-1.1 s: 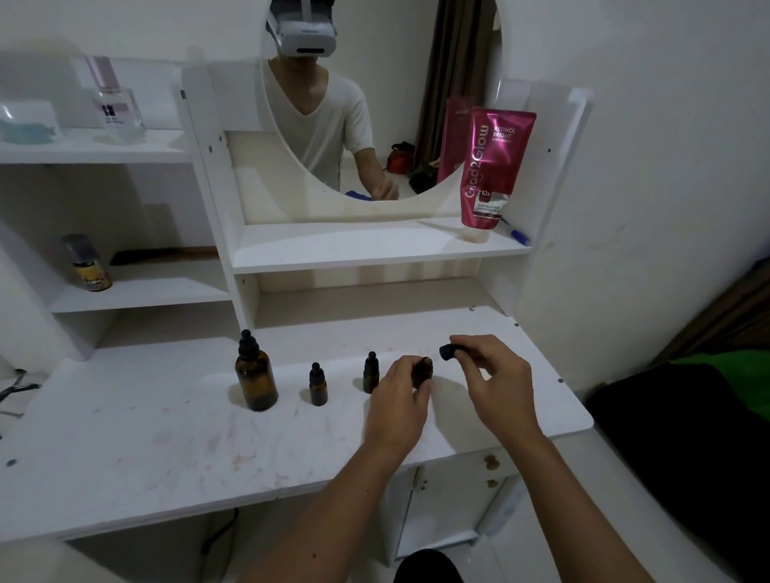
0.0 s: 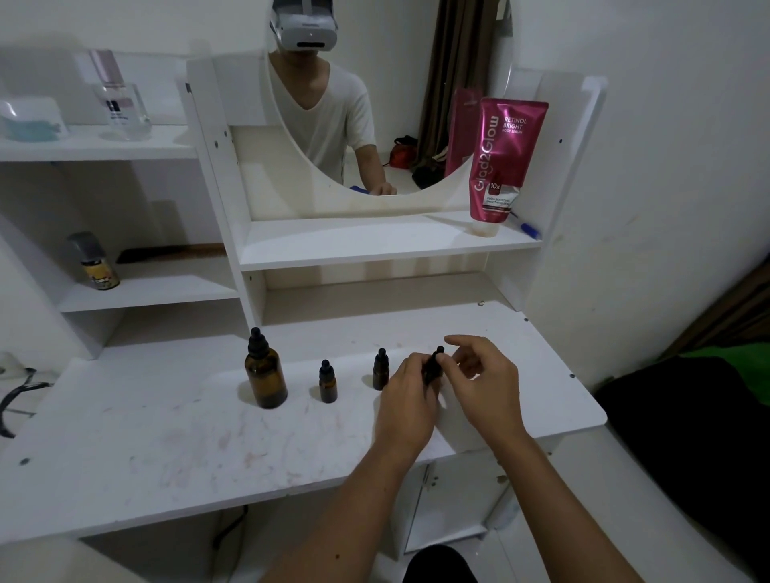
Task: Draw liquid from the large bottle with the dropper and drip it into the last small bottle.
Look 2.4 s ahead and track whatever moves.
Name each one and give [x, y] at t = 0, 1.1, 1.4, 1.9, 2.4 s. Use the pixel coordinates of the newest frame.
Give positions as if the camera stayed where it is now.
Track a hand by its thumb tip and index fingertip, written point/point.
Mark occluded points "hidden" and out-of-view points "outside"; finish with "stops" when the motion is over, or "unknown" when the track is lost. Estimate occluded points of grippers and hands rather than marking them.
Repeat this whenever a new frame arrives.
right hand: [445, 359]/[446, 341] [430, 371]/[436, 374] [432, 367]/[422, 351] [438, 361]/[435, 355] [438, 360]/[436, 352]

